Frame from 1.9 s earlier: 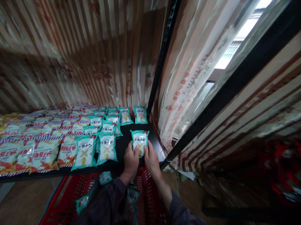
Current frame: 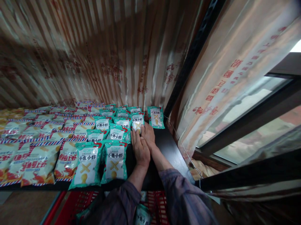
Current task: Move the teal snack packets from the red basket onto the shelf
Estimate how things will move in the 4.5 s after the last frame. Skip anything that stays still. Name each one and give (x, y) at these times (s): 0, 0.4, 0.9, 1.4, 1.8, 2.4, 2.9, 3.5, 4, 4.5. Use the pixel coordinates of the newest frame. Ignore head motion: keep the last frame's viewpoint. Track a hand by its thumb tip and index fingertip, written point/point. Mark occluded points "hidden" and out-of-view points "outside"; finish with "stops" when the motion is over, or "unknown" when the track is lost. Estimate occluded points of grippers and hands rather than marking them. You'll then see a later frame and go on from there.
left hand: (141, 138)/(138, 130) (141, 138)/(138, 129) (140, 137)/(138, 129) (139, 137)/(137, 129) (139, 137)/(136, 129) (138, 137)/(136, 129) (143, 138)/(140, 127) (121, 173)/(120, 150) (118, 165)/(118, 144) (117, 164)/(116, 143)
right hand: (142, 125)/(140, 125) (142, 125)/(140, 123) (142, 123)/(144, 118) (139, 120)/(139, 117) (138, 120)/(138, 118) (137, 120)/(137, 119) (138, 126)/(138, 121) (135, 117)/(143, 115) (133, 117)/(140, 115) (131, 117)/(137, 115)

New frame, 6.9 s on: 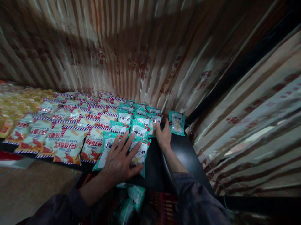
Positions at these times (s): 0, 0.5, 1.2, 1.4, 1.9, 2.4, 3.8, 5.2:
left hand: (142, 165)/(142, 143) (117, 152)/(118, 135) (48, 127)/(38, 113) (53, 129)/(45, 115) (54, 129)/(46, 116) (49, 127)/(39, 114) (47, 124)/(42, 113) (50, 121)/(41, 111)
right hand: (158, 122)/(167, 119) (160, 127)/(170, 119) (68, 135)/(67, 122) (70, 133)/(72, 121) (71, 133)/(73, 121) (65, 132)/(67, 118) (68, 111)/(70, 105) (71, 102)/(74, 105)

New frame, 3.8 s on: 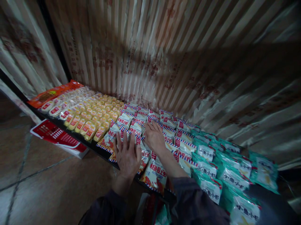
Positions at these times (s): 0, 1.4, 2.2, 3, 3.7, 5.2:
left hand: (137, 145)/(134, 134) (134, 141)/(129, 130) (133, 141)/(129, 129) (137, 146)/(132, 135) (137, 147)/(133, 136) (159, 173)/(155, 157)
right hand: (146, 132)/(144, 124) (143, 120)/(142, 122) (148, 123)/(148, 116) (147, 162)/(154, 150) (154, 152)/(162, 142) (182, 173)/(186, 156)

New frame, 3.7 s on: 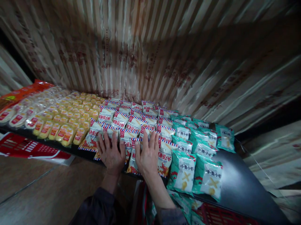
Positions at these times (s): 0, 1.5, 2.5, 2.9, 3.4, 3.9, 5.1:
left hand: (121, 142)/(115, 132) (143, 161)/(137, 147) (191, 180)/(186, 161) (192, 181)/(187, 162) (195, 178)/(192, 160) (192, 170)/(186, 151) (193, 165)/(189, 151)
right hand: (137, 142)/(144, 131) (161, 156)/(163, 140) (221, 176)/(223, 162) (216, 175)/(221, 162) (217, 171)/(220, 159) (214, 168)/(221, 155) (201, 163)/(202, 147)

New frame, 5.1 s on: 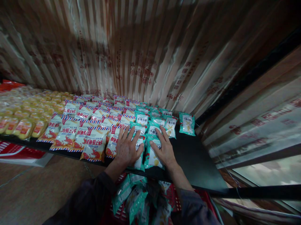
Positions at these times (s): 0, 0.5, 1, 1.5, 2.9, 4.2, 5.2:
left hand: (142, 143)/(141, 131) (141, 143)/(140, 131) (106, 147)/(102, 134) (109, 147)/(103, 135) (137, 171)/(144, 159) (151, 164)/(156, 150) (164, 124)/(158, 115)
right hand: (151, 141)/(155, 128) (151, 141)/(155, 128) (151, 142)/(155, 130) (152, 143)/(156, 132) (152, 153)/(161, 141) (163, 153)/(173, 141) (169, 124)/(175, 117)

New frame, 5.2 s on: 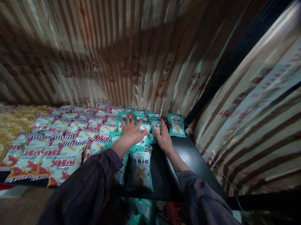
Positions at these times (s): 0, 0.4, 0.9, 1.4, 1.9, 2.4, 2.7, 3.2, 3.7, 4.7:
left hand: (148, 129)/(142, 119) (146, 128)/(140, 120) (145, 128)/(139, 120) (145, 127)/(139, 117) (158, 157)/(155, 137) (147, 217)/(150, 189) (142, 210)/(146, 186) (138, 195)/(144, 175) (133, 186)/(136, 168) (136, 190)/(138, 169)
right hand: (154, 128)/(161, 119) (152, 129)/(158, 120) (151, 129)/(156, 121) (153, 129)/(160, 120) (156, 132)/(161, 122) (153, 167)/(156, 151) (147, 174)/(153, 157) (146, 169)/(153, 154) (145, 171)/(151, 156) (140, 163)/(139, 146)

